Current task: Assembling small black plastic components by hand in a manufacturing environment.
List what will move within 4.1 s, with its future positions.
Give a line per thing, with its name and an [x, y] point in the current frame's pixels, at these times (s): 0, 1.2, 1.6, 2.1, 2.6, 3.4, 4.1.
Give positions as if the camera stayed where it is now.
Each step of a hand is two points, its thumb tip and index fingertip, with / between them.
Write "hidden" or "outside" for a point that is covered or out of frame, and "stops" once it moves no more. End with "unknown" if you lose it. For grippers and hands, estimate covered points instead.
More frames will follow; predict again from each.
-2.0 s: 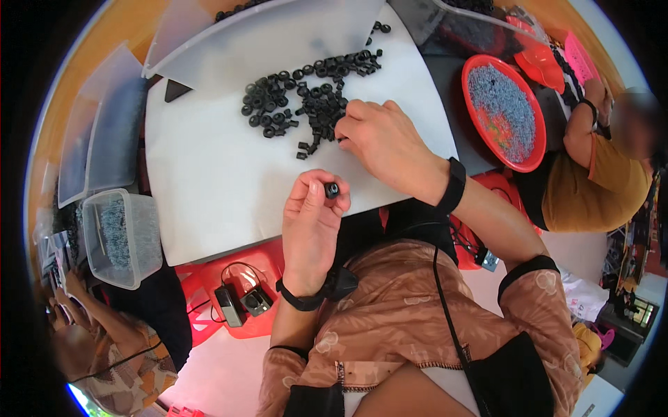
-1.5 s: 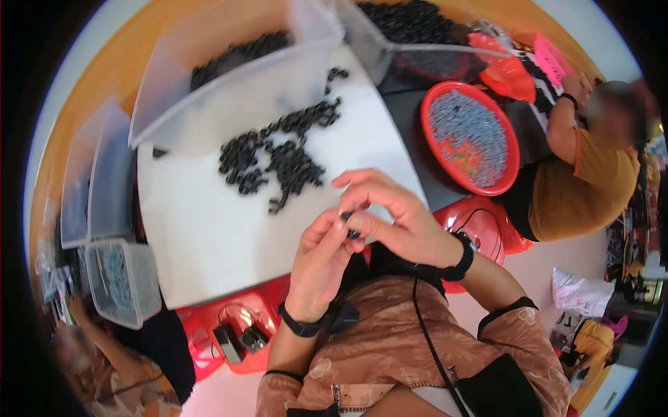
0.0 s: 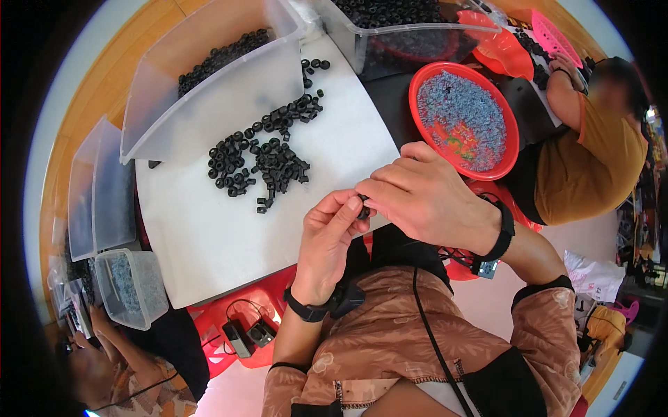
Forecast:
black plastic ring: [362, 208] [359, 196] [359, 193] [359, 191] [357, 192] [371, 177] hidden
small black plastic insert: [364, 201] [368, 192] [368, 188] [366, 187] [363, 186] hidden hidden
left hand: [351, 198]/[362, 192] [359, 199]/[356, 186] [357, 196]/[356, 186] [357, 195]/[356, 183] [357, 194]/[355, 186] [366, 181]/[366, 173] [384, 185]/[392, 172]
right hand: [383, 205]/[375, 190] [380, 195]/[374, 190] [383, 193]/[376, 189] [381, 193]/[379, 189] [374, 189]/[374, 185] [382, 187]/[378, 163] [398, 198]/[403, 170]

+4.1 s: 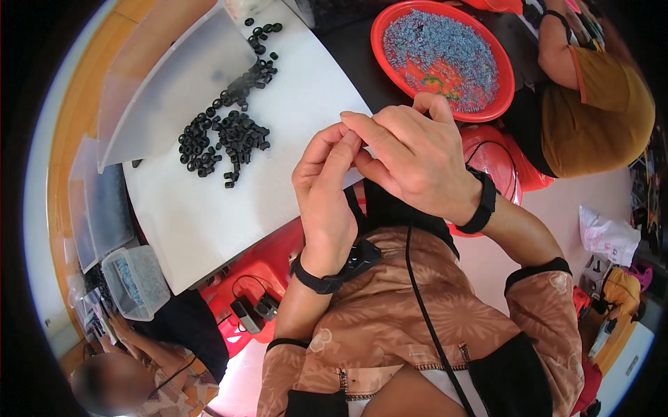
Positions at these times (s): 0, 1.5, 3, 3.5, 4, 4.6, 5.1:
left hand: [342, 139]/[352, 124] [376, 139]/[389, 130] [396, 138]/[400, 123] stops
right hand: [363, 152]/[356, 118] [388, 144]/[368, 113] [404, 132]/[397, 131] [406, 131]/[396, 132] [404, 132]/[396, 129] [409, 124]/[401, 127] [409, 129]/[402, 134]

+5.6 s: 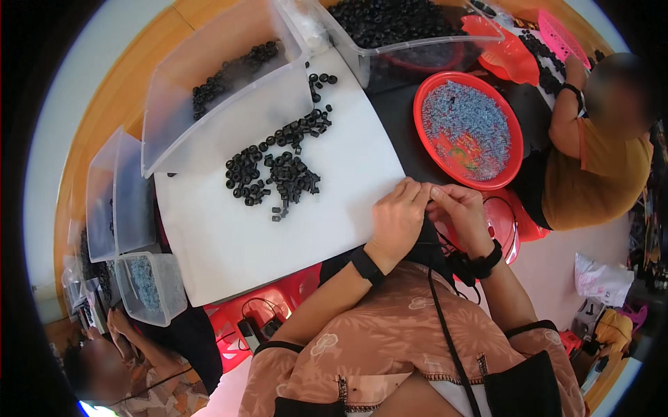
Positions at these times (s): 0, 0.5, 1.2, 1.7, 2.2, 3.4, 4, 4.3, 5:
black plastic ring: hidden hidden [423, 203] [413, 204] [393, 213] hidden hidden hidden hidden
black plastic ring: [332, 79] [332, 79] [332, 79] [332, 79] [332, 79] hidden hidden hidden [381, 194]
left hand: [420, 201]/[424, 192] [420, 197]/[424, 188] [407, 201]/[403, 179] [405, 203]/[412, 191] [394, 217]/[396, 203] [330, 211]/[324, 189] [334, 216]/[330, 199] [329, 215]/[315, 192] [396, 201]/[394, 189]
right hand: [434, 189]/[428, 191] [431, 191]/[426, 193] [423, 216]/[421, 191] [417, 218]/[424, 193] [405, 201]/[421, 236] [301, 86]/[314, 131] [330, 92]/[330, 90] [337, 132]/[328, 117] [477, 148]/[473, 145]

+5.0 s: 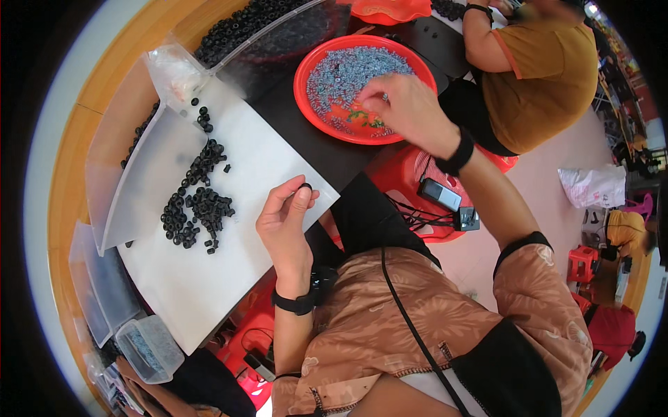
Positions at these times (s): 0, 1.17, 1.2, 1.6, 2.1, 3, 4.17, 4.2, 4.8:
black plastic ring: [305, 189] [300, 189] [298, 187] [300, 188] [311, 172] [293, 214] [266, 207] [265, 207] [278, 205]
small black plastic insert: [227, 168] [227, 168] [227, 168] [227, 168] [227, 168] [227, 168] [254, 223] [253, 222] [259, 212]
left hand: [305, 191]/[300, 179] [297, 189]/[295, 172] [295, 189]/[294, 174] [296, 191]/[295, 176] [299, 176]/[305, 160] [279, 223]/[282, 203] [244, 213]/[256, 197] [244, 212]/[255, 196] [258, 210]/[266, 204]
right hand: [372, 101]/[368, 100] [348, 72]/[344, 60] [358, 83]/[355, 77] [353, 108]/[352, 104] [356, 121]/[359, 114] [287, 208]/[276, 192] [261, 210]/[246, 211] [261, 212]/[245, 212] [266, 201]/[247, 201]

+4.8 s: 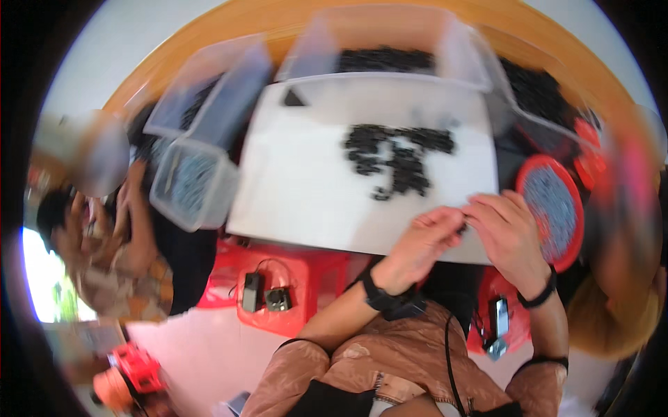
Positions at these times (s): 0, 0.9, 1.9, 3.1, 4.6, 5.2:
black plastic ring: [461, 225] [464, 220] [458, 226] [463, 218] [478, 233] [493, 238]
left hand: [452, 215]/[460, 217] [457, 221]/[463, 208] [453, 228]/[457, 220] [458, 217]/[459, 211] [473, 235]/[479, 225] [459, 218]/[465, 214]
right hand: [481, 223]/[473, 209] [480, 231]/[481, 227] [472, 235]/[471, 227] [465, 233]/[473, 214] [479, 242]/[489, 221] [492, 237]/[497, 221]

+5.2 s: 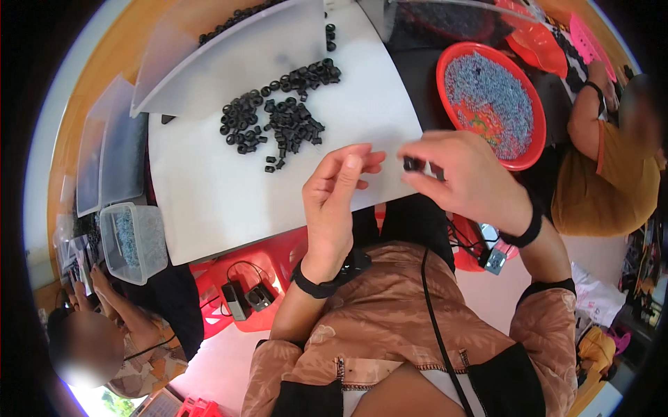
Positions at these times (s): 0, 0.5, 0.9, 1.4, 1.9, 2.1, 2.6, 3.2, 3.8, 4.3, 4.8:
black plastic ring: hidden hidden hidden [367, 151] [375, 152] [392, 152] [400, 151] [381, 185] [335, 160] [334, 166] [343, 160]
tiny light blue piece: hidden hidden hidden hidden hidden hidden [427, 153] hidden hidden [337, 165] [346, 159]
left hand: [358, 157]/[371, 147] [327, 161]/[329, 144] [318, 162]/[316, 144] [359, 144]/[370, 134] [372, 154]/[376, 135] [383, 154]/[391, 135] [390, 152]/[396, 139] [370, 184]/[378, 168] [327, 165]/[334, 146] [324, 168]/[330, 149] [333, 162]/[339, 144]
right hand: [411, 163]/[411, 140] [308, 100]/[311, 92] [307, 103]/[297, 91] [435, 130]/[436, 122] [475, 108]/[473, 106] [482, 113]/[484, 107] [442, 157]/[438, 146] [386, 179]/[384, 166] [353, 175]/[350, 161] [350, 77]/[338, 67] [345, 73]/[337, 73]

